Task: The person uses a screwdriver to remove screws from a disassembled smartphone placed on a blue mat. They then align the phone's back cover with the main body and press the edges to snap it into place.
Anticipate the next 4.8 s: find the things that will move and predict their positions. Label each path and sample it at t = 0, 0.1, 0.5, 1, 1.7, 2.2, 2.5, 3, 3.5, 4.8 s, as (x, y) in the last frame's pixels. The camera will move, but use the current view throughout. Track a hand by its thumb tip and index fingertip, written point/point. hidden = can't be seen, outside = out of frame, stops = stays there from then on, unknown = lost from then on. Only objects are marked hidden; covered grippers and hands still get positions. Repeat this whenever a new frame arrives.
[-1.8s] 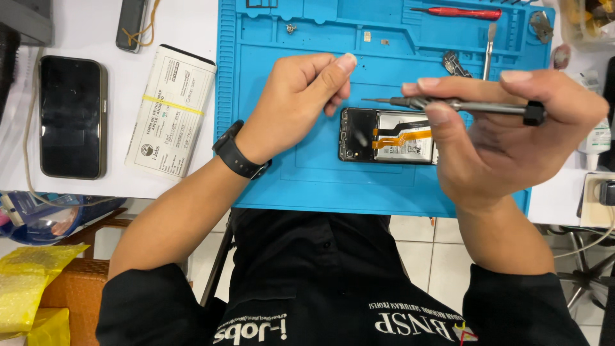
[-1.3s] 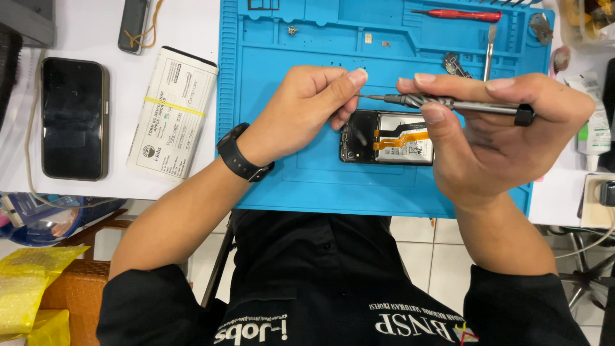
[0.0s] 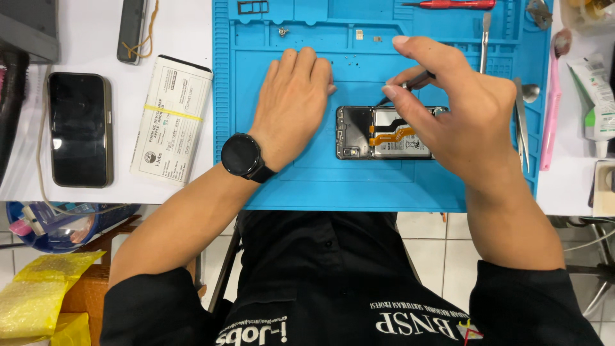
grey precision screwdriver: (411, 84) (411, 83) (404, 91) (410, 89) (410, 87) (405, 89) (405, 85) (407, 82) (437, 79) (429, 80)
left hand: (327, 82)/(319, 87) (326, 79)/(321, 87) (323, 77)/(328, 86) (326, 87)/(323, 91) (344, 81)/(330, 86) (335, 68)/(336, 79) (347, 78)/(339, 83) (349, 78)/(344, 86) (361, 94)/(345, 90) (361, 94)/(348, 95)
right hand: (391, 75)/(402, 48) (389, 76)/(400, 49) (399, 83)/(392, 47) (398, 74)/(405, 44) (389, 76)/(406, 39) (405, 84)/(398, 37) (406, 77)/(406, 27) (383, 87)/(403, 36) (416, 71)/(477, 47) (408, 70)/(463, 39)

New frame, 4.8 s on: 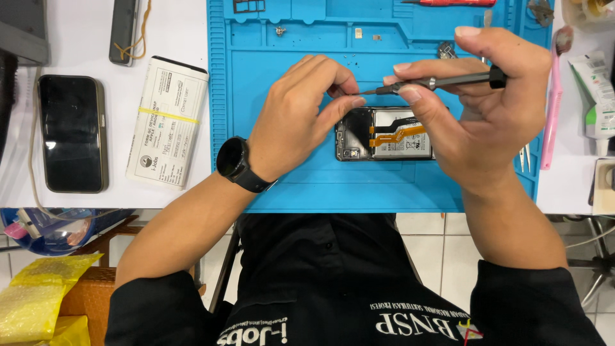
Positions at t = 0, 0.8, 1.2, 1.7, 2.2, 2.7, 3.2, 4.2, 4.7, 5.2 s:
grey precision screwdriver: (432, 84) (411, 110) (408, 109) (403, 122) (398, 131) (403, 126) (401, 123) (409, 117) (444, 100) (434, 101)
left hand: (362, 97)/(349, 97) (331, 93)/(327, 95) (328, 90)/(327, 91) (321, 92)/(324, 82) (318, 77)/(319, 86) (345, 82)/(326, 92) (335, 70)/(335, 85) (328, 64)/(335, 87) (345, 76)/(345, 112) (343, 76)/(342, 113)
right hand: (410, 73)/(468, 42) (375, 105)/(402, 78) (371, 107)/(393, 83) (384, 124)/(394, 82) (402, 131)/(382, 95) (394, 123)/(400, 80) (395, 112)/(392, 87) (384, 123)/(412, 87) (414, 92)/(496, 70) (413, 98)/(485, 68)

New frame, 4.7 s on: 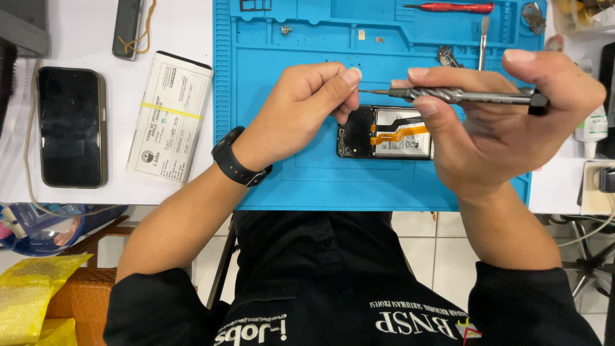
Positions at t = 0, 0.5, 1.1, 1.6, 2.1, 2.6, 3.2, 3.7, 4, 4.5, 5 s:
grey precision screwdriver: (454, 96) (443, 97) (431, 146) (416, 154) (402, 157) (406, 153) (404, 154) (401, 152) (404, 151) (522, 43) (503, 40)
disassembled smartphone: (391, 133) (391, 133) (389, 133) (393, 134) (391, 133) (392, 133) (390, 133) (389, 133) (391, 133) (391, 134) (366, 135)
left hand: (355, 73)/(353, 110) (352, 74)/(350, 110) (361, 124)/(366, 109) (360, 141)/(362, 109) (358, 140)/(362, 112) (358, 141)/(361, 111) (360, 140)/(360, 112) (357, 139)/(360, 114) (358, 138)/(360, 113) (369, 165)/(370, 106) (341, 170)/(342, 111)
right hand: (424, 89)/(505, 67) (423, 95)/(494, 66) (405, 140)/(449, 112) (392, 150)/(415, 125) (397, 158)/(399, 125) (404, 144)/(415, 120) (396, 146)/(408, 130) (403, 147)/(396, 127) (400, 143)/(405, 121) (565, 22)/(524, 18) (529, 1)/outside

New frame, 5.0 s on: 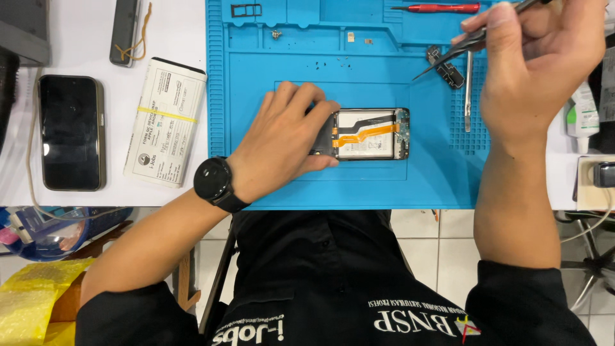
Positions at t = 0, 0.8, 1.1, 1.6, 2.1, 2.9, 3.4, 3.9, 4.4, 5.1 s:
grey precision screwdriver: (480, 37) (464, 56) (455, 62) (383, 99) (379, 96) (370, 108) (369, 109) stops
disassembled smartphone: (357, 134) (306, 133) (310, 136) (310, 136) (310, 136) (310, 136) (315, 133) (316, 133) (302, 133) (299, 133)
small black speaker cover: (446, 67) (440, 60) (430, 61) (353, 102) (350, 118) (347, 129) stops
left hand: (333, 169)/(331, 111) (296, 158)/(293, 99) (325, 108)/(337, 78) (352, 88)/(350, 90) (338, 91)/(343, 75) (333, 99)/(330, 94) (341, 152)/(348, 94) (338, 155)/(347, 94) (329, 154)/(336, 108) (321, 167)/(346, 145)
right hand: outside (442, 72)/(457, 42) (435, 76)/(445, 48) (354, 106)/(375, 102) (351, 118)/(354, 76) (347, 126)/(347, 107) (348, 128)/(350, 109) (349, 131)/(348, 110) (349, 128)/(352, 107) (347, 131)/(357, 104)

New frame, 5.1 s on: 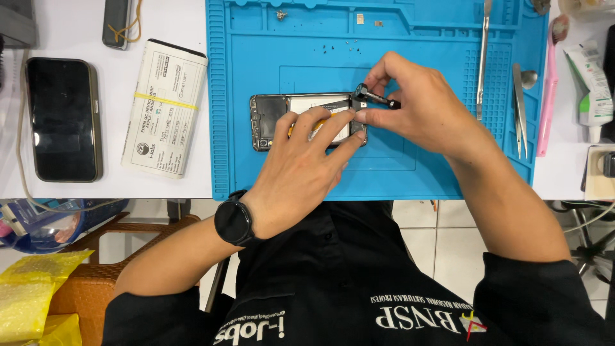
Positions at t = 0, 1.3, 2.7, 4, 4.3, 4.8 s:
grey precision screwdriver: (379, 98) (418, 54) (405, 83) (414, 81) (409, 80) (446, 60)
left hand: (330, 157)/(358, 133) (333, 142)/(356, 137) (345, 140)/(363, 128) (354, 146)/(366, 126) (355, 154)/(364, 129) (318, 47)/(327, 54)
right hand: (358, 119)/(368, 90) (405, 51)/(413, 46) (400, 79)/(396, 38) (378, 75)/(401, 41) (392, 68)/(399, 44) (444, 43)/outside

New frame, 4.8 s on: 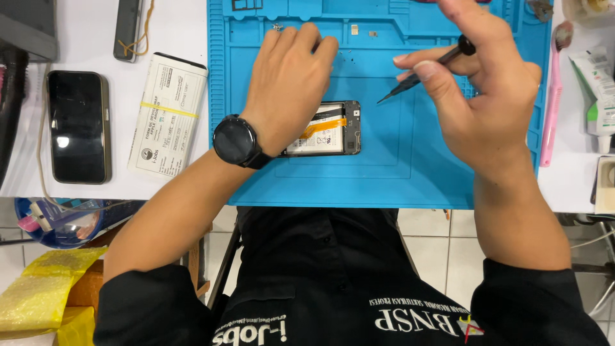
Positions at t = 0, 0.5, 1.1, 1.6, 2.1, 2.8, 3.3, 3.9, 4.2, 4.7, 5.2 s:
grey precision screwdriver: (426, 71) (426, 75) (453, 62) (455, 61) (445, 59) (403, 72) (376, 83) (385, 81) (392, 80) (391, 84) (376, 84)
left hand: (309, 58)/(318, 65) (334, 43)/(337, 68) (357, 59)/(345, 69) (353, 63)/(356, 79) (352, 64)/(354, 86) (334, 47)/(331, 67) (331, 41)/(322, 75) (327, 41)/(336, 49) (355, 27)/(345, 59) (342, 35)/(333, 44) (338, 57)/(334, 58)
right hand: (423, 54)/(448, 9) (422, 54)/(448, 17) (465, 35)/(499, 18) (479, 47)/(515, 28) (467, 43)/(505, 22) (398, 64)/(425, 20) (377, 83)/(376, 34) (379, 71)/(388, 34) (380, 63)/(399, 31) (386, 79)/(390, 32) (371, 65)/(375, 42)

